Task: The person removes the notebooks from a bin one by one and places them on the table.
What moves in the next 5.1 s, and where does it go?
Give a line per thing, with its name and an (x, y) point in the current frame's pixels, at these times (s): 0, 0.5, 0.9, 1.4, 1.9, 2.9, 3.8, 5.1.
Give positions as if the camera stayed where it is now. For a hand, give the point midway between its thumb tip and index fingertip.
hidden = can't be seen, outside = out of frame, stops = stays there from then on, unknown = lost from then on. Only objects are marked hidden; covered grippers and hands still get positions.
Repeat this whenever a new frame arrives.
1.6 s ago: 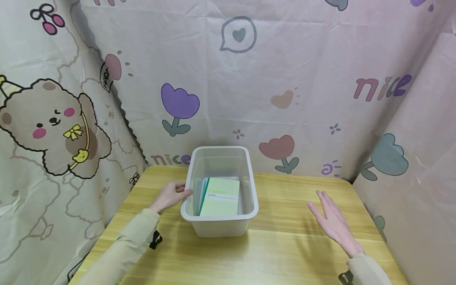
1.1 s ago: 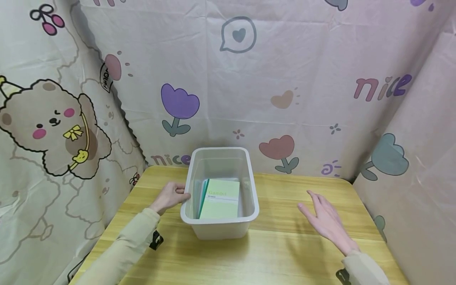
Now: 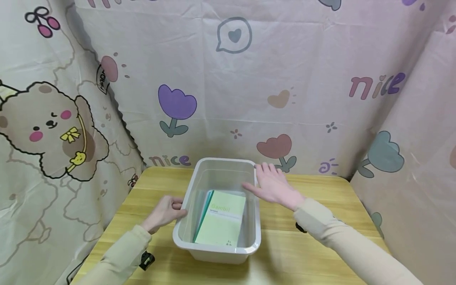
white plastic bin: (219, 210) (219, 214) (219, 217) (219, 217) (219, 217) (219, 217) (217, 218) (209, 217)
green notebook: (221, 219) (221, 219) (221, 219) (221, 219) (219, 226) (218, 225) (221, 215) (259, 170)
left hand: (182, 212) (182, 217) (181, 218) (182, 218) (182, 218) (181, 218) (178, 216) (170, 216)
right hand: (246, 176) (216, 173) (208, 182) (206, 198) (207, 208) (204, 207) (202, 197) (234, 148)

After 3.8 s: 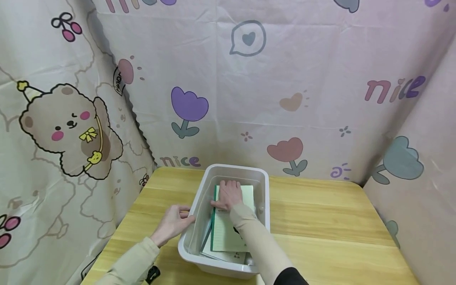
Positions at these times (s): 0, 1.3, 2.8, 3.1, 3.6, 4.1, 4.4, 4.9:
white plastic bin: (228, 220) (219, 219) stops
green notebook: (232, 218) (273, 173) (290, 215) stops
right hand: (212, 198) (246, 151) (271, 187) (270, 183) (263, 170) (240, 164) (221, 168) (207, 184)

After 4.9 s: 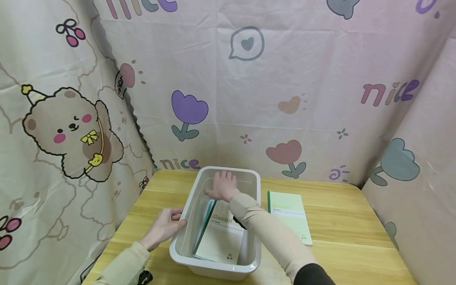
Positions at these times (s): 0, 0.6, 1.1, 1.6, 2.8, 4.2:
beige notebook with dark spine: (222, 232) (222, 232) (222, 232) (222, 231) (222, 224) (229, 178)
right hand: (207, 186) (209, 202) (208, 214) (208, 213) (205, 205) (202, 155)

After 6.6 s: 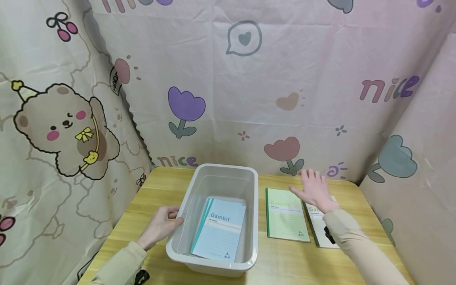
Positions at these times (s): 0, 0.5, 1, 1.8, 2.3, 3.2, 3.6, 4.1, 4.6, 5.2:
right hand: (292, 182) (266, 175) (236, 171) (203, 174) (202, 187) (205, 211) (206, 211) (206, 210) (204, 208) (201, 208)

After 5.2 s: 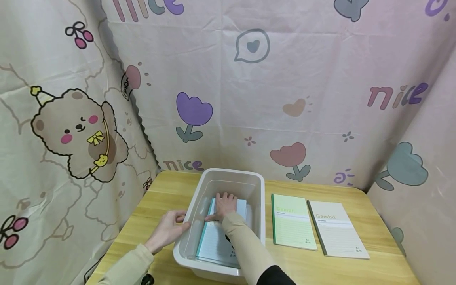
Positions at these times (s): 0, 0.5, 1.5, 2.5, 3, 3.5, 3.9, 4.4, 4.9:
light blue notebook: (223, 230) (225, 227) (229, 197) (299, 194) (307, 229) (302, 246) (302, 250) stops
right hand: (207, 212) (210, 208) (206, 176) (274, 169) (285, 204) (278, 221) (276, 223) (276, 206) (262, 179)

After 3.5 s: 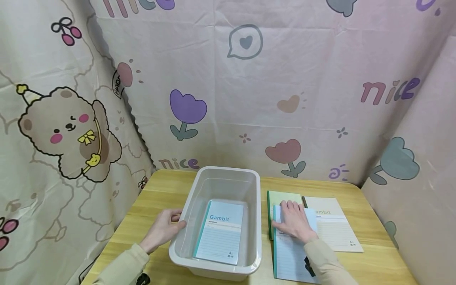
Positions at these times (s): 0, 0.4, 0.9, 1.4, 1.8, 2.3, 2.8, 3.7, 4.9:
right hand: (274, 218) (272, 219) (271, 203) (257, 176) (231, 169) (209, 181) (207, 196) (207, 210) (208, 215)

